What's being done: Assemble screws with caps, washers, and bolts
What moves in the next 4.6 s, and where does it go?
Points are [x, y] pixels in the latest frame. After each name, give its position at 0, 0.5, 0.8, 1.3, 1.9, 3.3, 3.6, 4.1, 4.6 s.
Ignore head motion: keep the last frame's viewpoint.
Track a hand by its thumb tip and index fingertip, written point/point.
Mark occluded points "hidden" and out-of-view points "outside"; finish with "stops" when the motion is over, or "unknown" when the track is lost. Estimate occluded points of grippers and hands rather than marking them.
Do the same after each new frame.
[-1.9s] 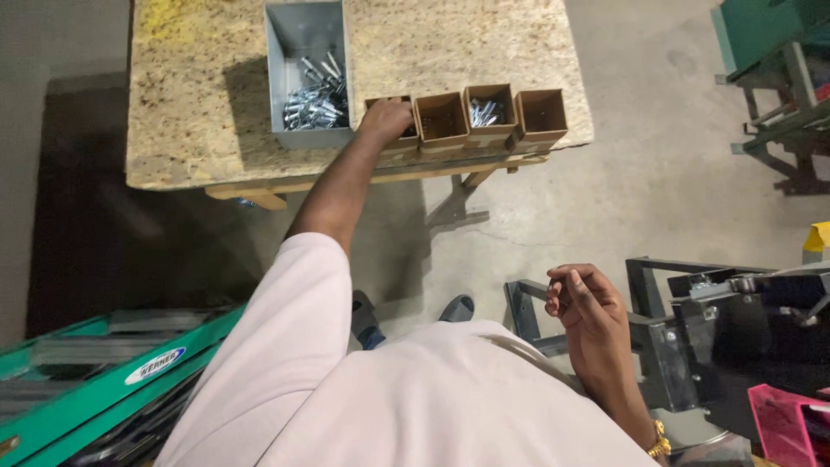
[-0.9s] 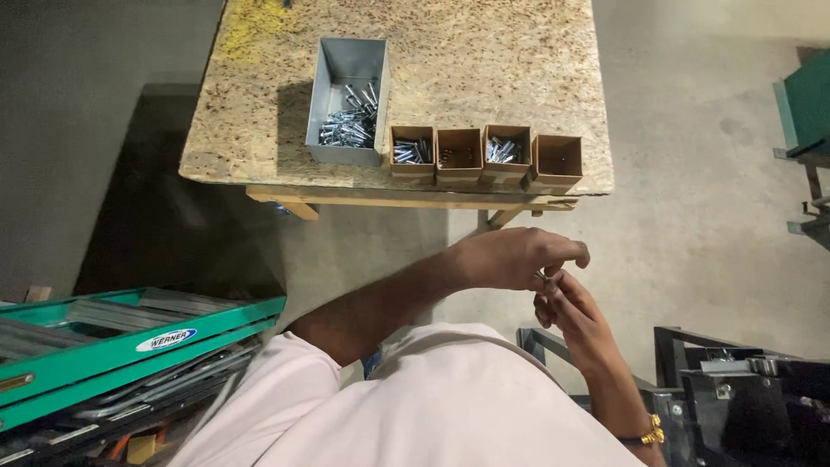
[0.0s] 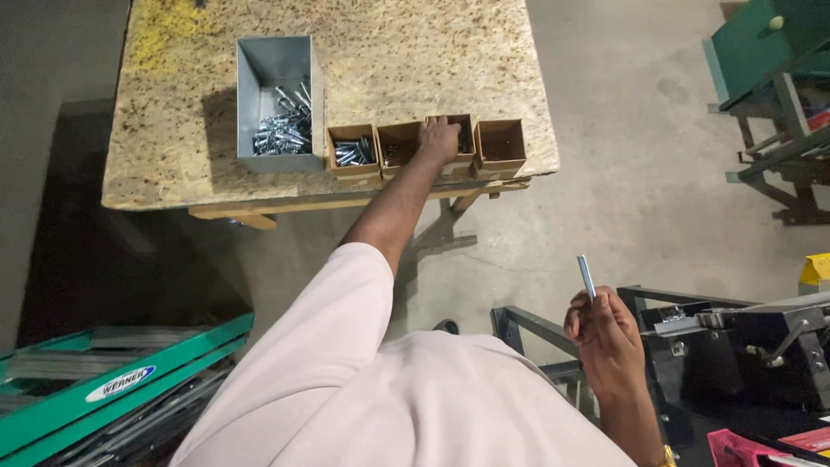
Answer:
silver metal sleeve: [586, 278] [567, 262] [527, 250] [509, 256] [508, 273] [629, 323] [639, 330] [630, 314] [579, 263]
silver threaded bolt: hidden hidden [484, 218] [457, 234] [492, 265] [632, 311] [643, 318] [629, 301] [575, 247]
left hand: [449, 140]/[458, 135] [484, 135]/[478, 124] [506, 231]/[504, 220] [476, 246]/[476, 243] [508, 289]/[514, 275] [492, 157]/[493, 157] [492, 158]/[495, 159] [521, 158]/[515, 157] [566, 231]/[568, 224]
right hand: [602, 296]/[577, 304] [582, 278]/[560, 289] [541, 264]/[527, 275] [524, 269]/[507, 277] [527, 266]/[503, 272] [642, 319]/[613, 330] [652, 328]/[624, 336] [643, 313]/[614, 318] [598, 263]/[567, 271]

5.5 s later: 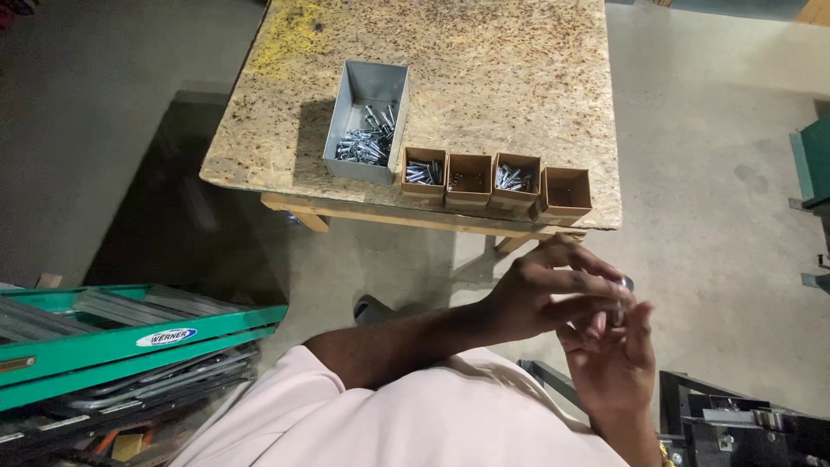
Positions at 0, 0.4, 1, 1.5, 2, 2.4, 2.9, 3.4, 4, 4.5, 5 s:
silver metal sleeve: [617, 314] hidden hidden hidden hidden hidden hidden hidden [566, 316] hidden hidden
flat silver washer: [625, 283] [644, 304] [636, 309] [647, 333] [663, 348] [650, 339] [577, 301] [545, 297] [543, 303] [523, 291] [502, 279]
small silver nut: hidden hidden hidden hidden hidden hidden [560, 287] [537, 294] [536, 304] [513, 290] [489, 276]
left hand: [602, 303]/[622, 294] [622, 326]/[637, 311] [478, 169]/[477, 163] [469, 183]/[473, 181] [471, 186]/[471, 190] [489, 175]/[489, 177] [561, 305]/[571, 284] [534, 309]/[538, 282] [533, 314]/[535, 291] [512, 298]/[518, 287] [481, 278]/[491, 243]
right hand: [646, 305]/[612, 297] [656, 311]/[628, 286] [654, 320]/[635, 309] [666, 345]/[624, 335] [678, 356]/[655, 354] [665, 345]/[637, 339] [584, 310]/[581, 297] [551, 305]/[548, 295] [550, 313]/[544, 302] [536, 290]/[521, 297] [517, 278]/[507, 285]

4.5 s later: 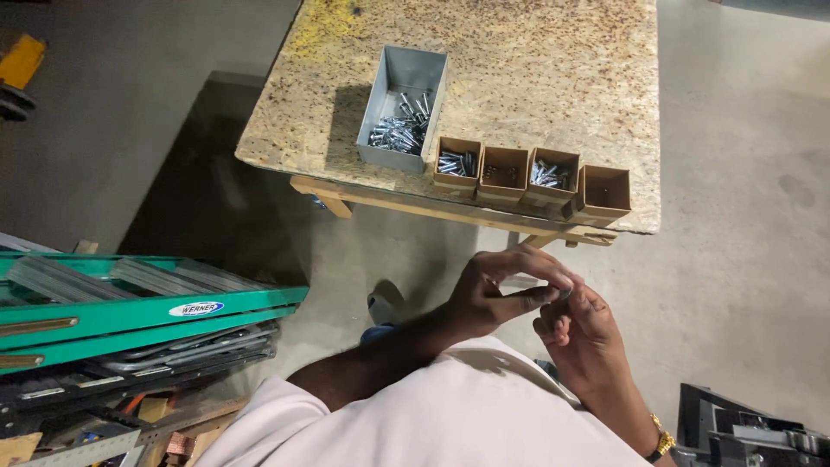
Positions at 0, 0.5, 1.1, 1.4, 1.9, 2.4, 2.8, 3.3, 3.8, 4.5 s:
silver metal sleeve: hidden hidden hidden hidden hidden hidden hidden hidden [567, 284] [401, 142]
flat silver washer: [561, 290] [541, 276] [533, 263] [538, 261] [542, 262] [555, 268] [551, 271] [546, 274] [542, 277] hidden
small silver nut: [557, 288] [534, 271] [528, 259] [534, 256] [538, 260] [553, 268] [549, 287] [550, 284] [534, 272] hidden
left hand: [556, 296]/[564, 284] [525, 273]/[538, 238] [530, 262]/[533, 226] [532, 261]/[530, 231] [534, 269]/[527, 243] [552, 272]/[539, 261] [559, 296]/[542, 278] [555, 298]/[543, 279] [545, 291]/[550, 260] [396, 141]/[392, 135]
right hand: [576, 290]/[558, 296] [558, 276]/[545, 282] [545, 261]/[525, 256] [548, 261]/[528, 263] [551, 262]/[534, 275] [564, 268]/[557, 285] [553, 293]/[553, 298] [550, 293]/[548, 298] [550, 278]/[546, 275] [559, 259]/[554, 252]

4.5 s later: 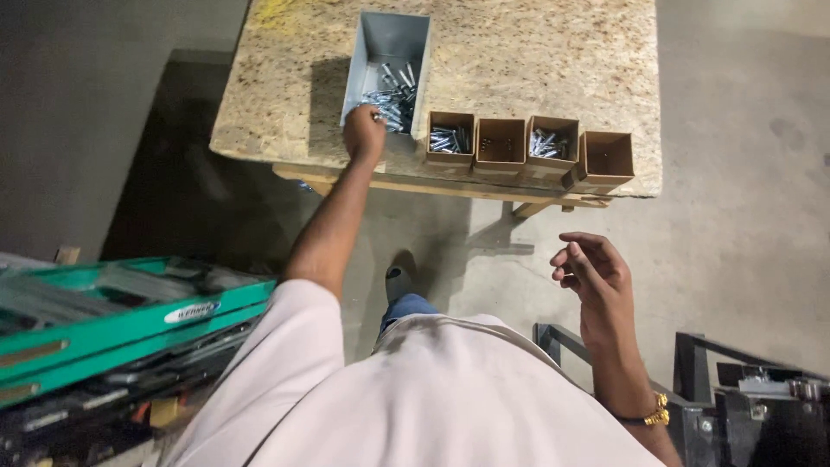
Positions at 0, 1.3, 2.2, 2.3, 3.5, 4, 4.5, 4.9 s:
silver metal sleeve: hidden [562, 207] [691, 327] [698, 335] [648, 277] [681, 349] [723, 362] [726, 366]
silver threaded bolt: hidden hidden hidden hidden [642, 240] [683, 358] [737, 353] [734, 350]
left hand: [382, 120]/[377, 113] [574, 202]/[573, 181] [536, 133]/[532, 133] [541, 132]/[534, 132] [646, 250]/[639, 231] [673, 297]/[692, 279] [587, 158]/[587, 162] [578, 158]/[577, 165]
right hand: [570, 244]/[563, 236] [607, 238]/[599, 225] [705, 329]/[674, 321] [711, 336]/[679, 329] [668, 275]/[638, 288] [695, 307]/[673, 293] [765, 355]/[720, 357] [751, 364]/[731, 362]

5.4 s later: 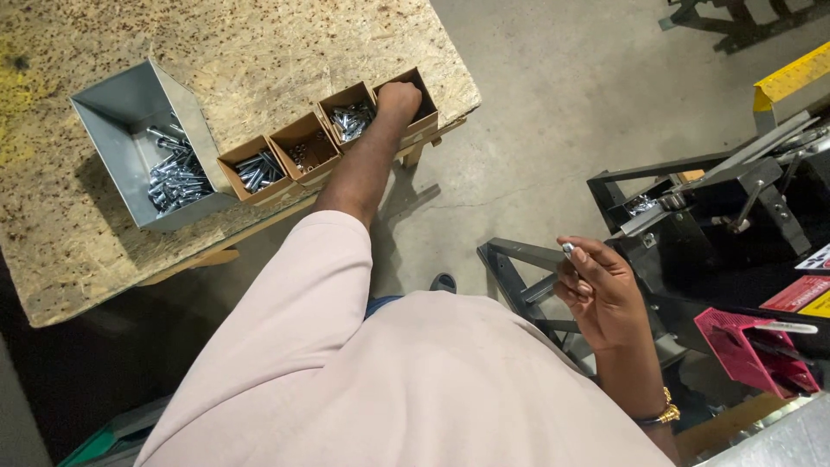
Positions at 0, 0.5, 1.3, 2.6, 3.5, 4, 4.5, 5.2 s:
silver metal sleeve: [572, 257] [575, 268] hidden [441, 263] hidden hidden hidden hidden
flat silver washer: hidden hidden [476, 214] [426, 257] [440, 227] [475, 237] [491, 232] [414, 301]
left hand: [403, 103]/[408, 110] [403, 103]/[408, 110] [456, 233]/[464, 224] [415, 272]/[415, 272] [353, 188]/[353, 182] [341, 154]/[338, 138] [325, 137]/[333, 135] [400, 334]/[396, 316]
right hand: [575, 255]/[564, 243] [578, 266]/[568, 255] [491, 215]/[476, 201] [442, 253]/[415, 217] [439, 230]/[423, 222] [476, 239]/[462, 236] [493, 233]/[479, 232] [409, 313]/[407, 314]

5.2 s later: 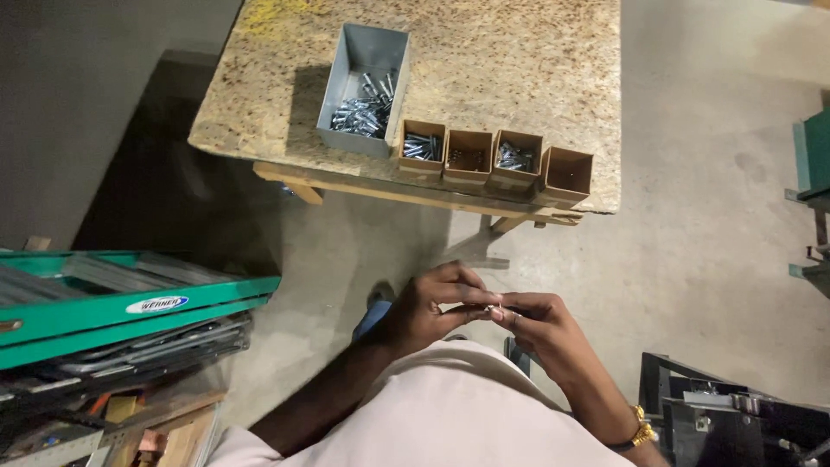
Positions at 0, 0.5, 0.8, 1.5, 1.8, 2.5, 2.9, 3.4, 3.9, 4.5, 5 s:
flat silver washer: [499, 307] [467, 342] [451, 351] [417, 371] [417, 371] [418, 352] [414, 360] [416, 353] [419, 346] [419, 343] [410, 349]
small silver nut: [490, 309] [450, 352] [436, 361] [407, 379] [394, 388] [401, 364] [400, 365] [399, 365] [405, 354] [413, 343] [407, 346]
left hand: [489, 316]/[501, 298] [446, 359]/[458, 345] [408, 397]/[415, 380] [397, 397]/[392, 388] [395, 397]/[392, 375] [400, 372]/[399, 346] [397, 374]/[396, 349] [390, 368]/[397, 338] [399, 362]/[401, 325] [409, 342]/[403, 336] [413, 330]/[411, 351]
right hand: [490, 313]/[484, 315] [460, 349]/[452, 347] [431, 377]/[421, 370] [418, 372]/[414, 390] [422, 373]/[410, 381] [427, 358]/[429, 354] [422, 366]/[422, 365] [428, 360]/[425, 359] [428, 356]/[427, 354] [425, 353]/[422, 343] [412, 364]/[418, 351]

